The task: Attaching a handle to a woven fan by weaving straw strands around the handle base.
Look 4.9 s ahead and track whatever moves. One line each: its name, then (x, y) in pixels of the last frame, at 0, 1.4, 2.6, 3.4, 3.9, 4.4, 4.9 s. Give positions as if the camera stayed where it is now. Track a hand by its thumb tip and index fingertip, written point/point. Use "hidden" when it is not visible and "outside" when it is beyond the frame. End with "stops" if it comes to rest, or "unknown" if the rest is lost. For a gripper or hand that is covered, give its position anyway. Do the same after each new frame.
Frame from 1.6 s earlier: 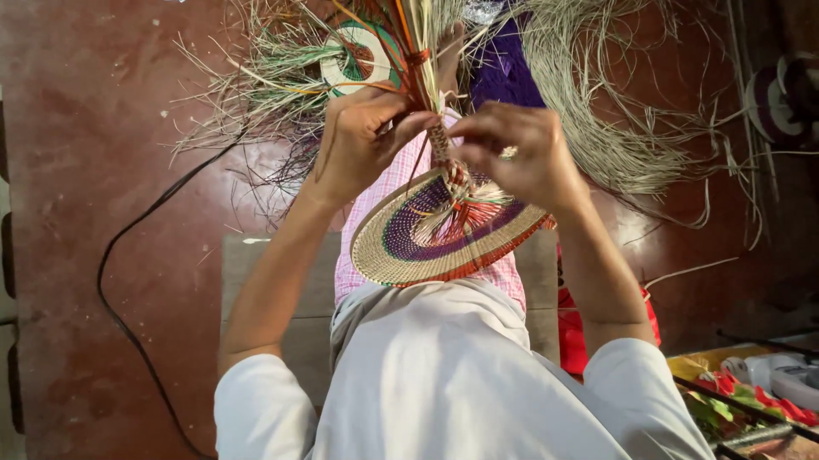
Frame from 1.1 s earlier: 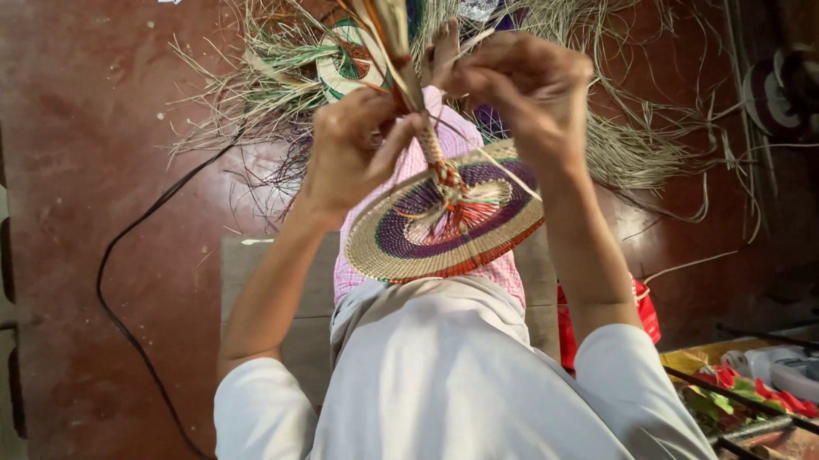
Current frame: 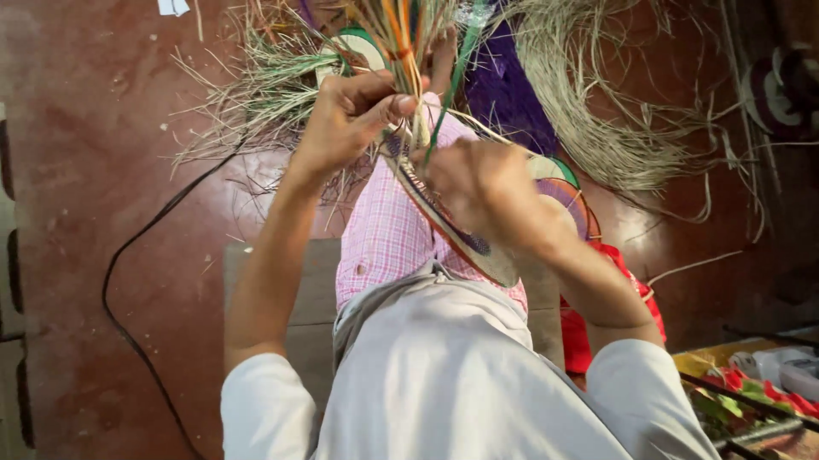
woven straw fan with purple ring and bundled handle: (435, 198) (388, 183) (384, 190) (396, 172) (439, 201) (448, 186) (441, 187)
left hand: (415, 102)/(426, 89) (337, 121)/(337, 131) (332, 120)/(331, 130) (372, 109)/(369, 109) (435, 98)/(400, 127) (440, 99)/(441, 114) (438, 105)/(385, 132)
right hand: (427, 167)/(445, 173) (331, 97)/(335, 101) (361, 131)/(356, 111) (447, 133)/(431, 161) (423, 190)/(421, 167) (508, 62)/(457, 100) (452, 173)/(486, 158)

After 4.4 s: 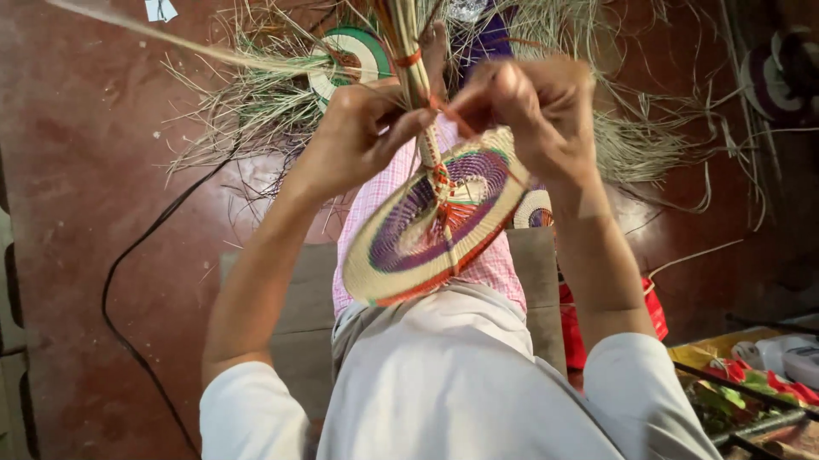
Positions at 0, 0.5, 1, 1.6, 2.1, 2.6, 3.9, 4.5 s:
woven straw fan with purple ring and bundled handle: (443, 201) (436, 200) (440, 195) (413, 201) (420, 203) (430, 228) (424, 215) (426, 199)
left hand: (432, 112)/(434, 125) (431, 117)/(378, 146) (445, 116)/(453, 116) (366, 121)/(366, 117) (373, 114)/(368, 140) (353, 118)/(334, 149) (370, 123)/(368, 121) (391, 102)/(387, 123)
right hand: (497, 81)/(448, 116) (447, 187)/(480, 170) (496, 136)/(496, 123) (459, 133)/(458, 106) (422, 93)/(422, 97) (367, 185)/(366, 184) (379, 130)/(379, 128) (416, 71)/(411, 51)

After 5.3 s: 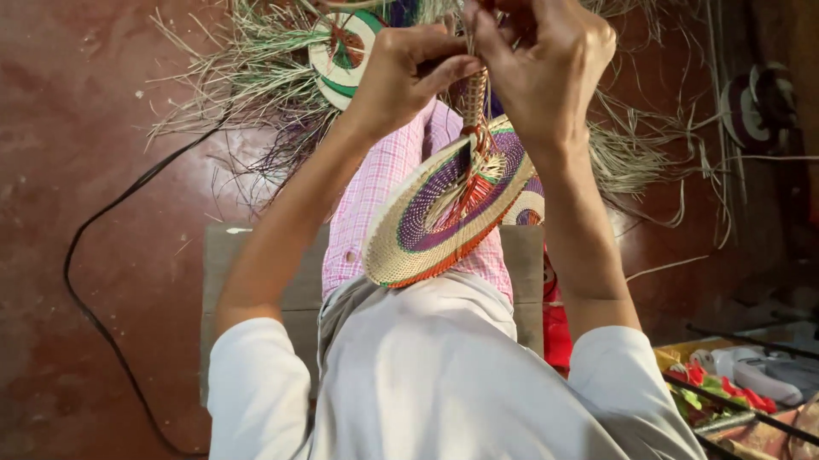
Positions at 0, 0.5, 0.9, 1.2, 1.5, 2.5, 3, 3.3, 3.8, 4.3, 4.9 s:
woven straw fan with purple ring and bundled handle: (471, 172) (462, 178) (469, 171) (459, 176) (446, 190) (463, 171) (457, 177) (454, 183) (433, 178) (420, 182) (406, 175)
left hand: (475, 64)/(475, 62) (460, 53)/(451, 66) (464, 78)/(459, 79) (449, 72)/(429, 98) (459, 74)/(410, 104) (484, 84)/(495, 82) (465, 85)/(473, 86) (460, 76)/(434, 102) (406, 97)/(360, 102) (385, 98)/(378, 115) (380, 87)/(360, 88)
right hand: outside (459, 123)/(471, 78) (583, 50)/(498, 48) (474, 60)/(472, 40) (424, 187)/(420, 154) (541, 111)/(559, 60) (466, 72)/(497, 59) (439, 150)/(457, 117) (433, 92)/(453, 96) (401, 64)/(404, 48) (400, 100)/(405, 88)

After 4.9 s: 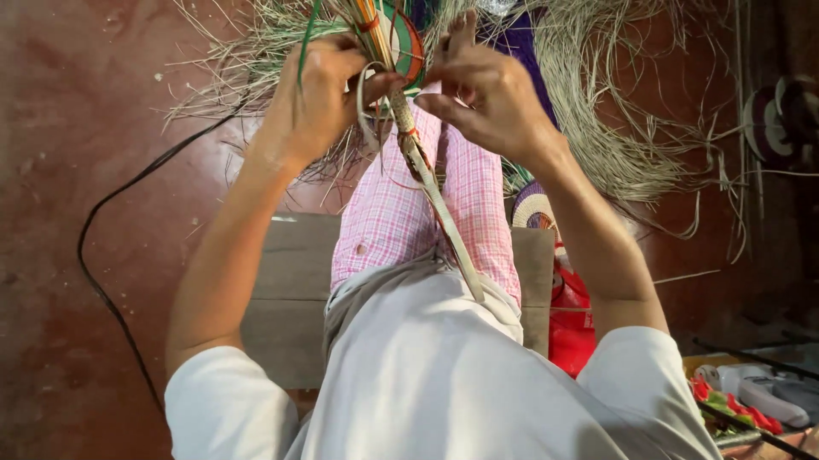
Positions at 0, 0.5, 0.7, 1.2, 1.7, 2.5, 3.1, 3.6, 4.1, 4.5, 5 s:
woven straw fan with purple ring and bundled handle: (422, 172) (410, 153) (411, 179) (463, 187) (474, 186) (472, 183) (467, 181) (477, 172) (448, 173) (432, 183) (430, 170)
left hand: (401, 82)/(381, 82) (388, 58)/(388, 73) (385, 107)/(383, 89) (447, 83)/(449, 89) (462, 77)/(416, 106) (463, 88)/(436, 106) (479, 85)/(448, 79) (506, 87)/(502, 99) (448, 104)/(434, 80) (420, 106)/(413, 86) (415, 83)/(388, 103)
right hand: (421, 97)/(426, 85) (432, 30)/(407, 42) (380, 114)/(412, 128) (457, 100)/(464, 91) (457, 113)/(459, 114) (519, 64)/(522, 22) (509, 72)/(499, 86) (522, 89)/(522, 89) (467, 118)/(474, 129) (419, 122)/(417, 122) (441, 65)/(444, 83)

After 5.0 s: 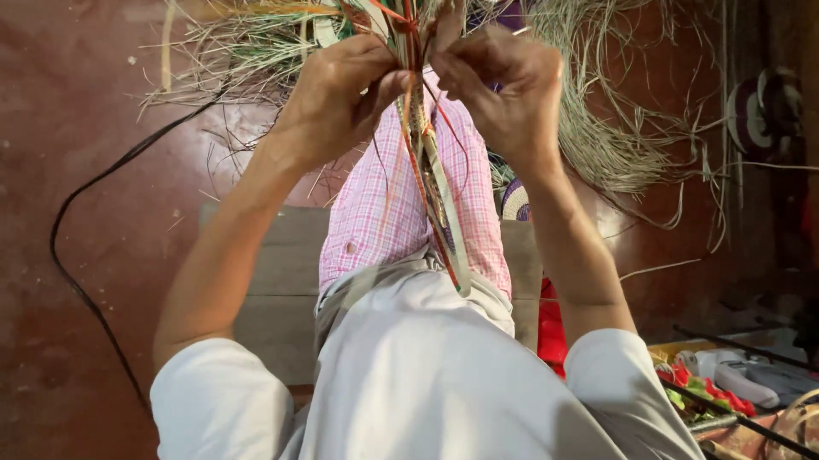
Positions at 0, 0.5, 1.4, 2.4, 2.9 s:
woven straw fan with purple ring and bundled handle: (426, 166) (415, 223) (400, 177) (459, 189) (451, 177)
left hand: (412, 74)/(382, 94) (397, 77)/(378, 84) (359, 86)/(366, 108) (457, 93)/(444, 113) (452, 55)/(392, 88)
right hand: (439, 55)/(442, 74) (357, 208)/(353, 162) (362, 67)/(386, 63) (451, 46)/(472, 20) (458, 104)/(465, 73)

